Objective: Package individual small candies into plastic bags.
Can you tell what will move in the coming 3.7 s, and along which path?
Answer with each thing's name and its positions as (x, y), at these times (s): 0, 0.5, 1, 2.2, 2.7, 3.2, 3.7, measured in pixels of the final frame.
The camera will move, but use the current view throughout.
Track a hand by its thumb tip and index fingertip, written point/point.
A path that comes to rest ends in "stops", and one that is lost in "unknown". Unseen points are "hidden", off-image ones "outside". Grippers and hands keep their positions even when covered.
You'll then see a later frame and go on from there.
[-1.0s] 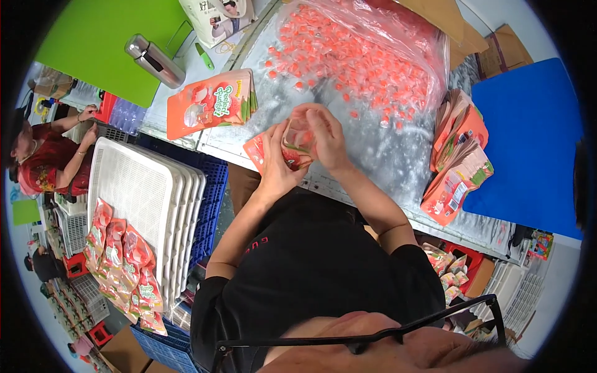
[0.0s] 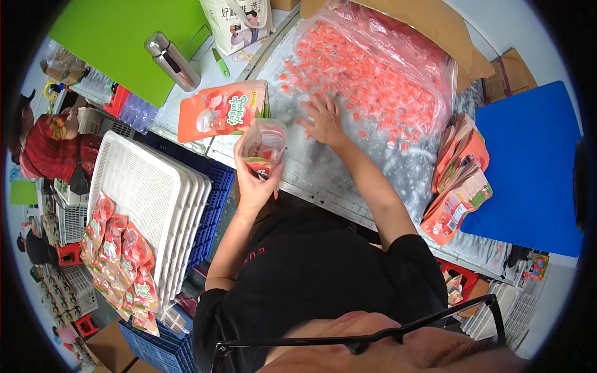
red printed candy pouch: (262, 171) (257, 172) hidden (263, 169) (277, 155) (297, 153) (286, 158)
clear plastic funnel cup: (265, 142) (262, 144) hidden (269, 143) (304, 144) (307, 132) (308, 135)
handful of red wrapped candies: hidden hidden (325, 133) (317, 139) (317, 141) (305, 135) hidden
right hand: (301, 121)/(306, 99) (358, 131)/(356, 116) (327, 140)/(320, 121) (309, 143)/(312, 139) (322, 147)/(318, 137) (320, 116)/(313, 109) (310, 166)/(307, 161)

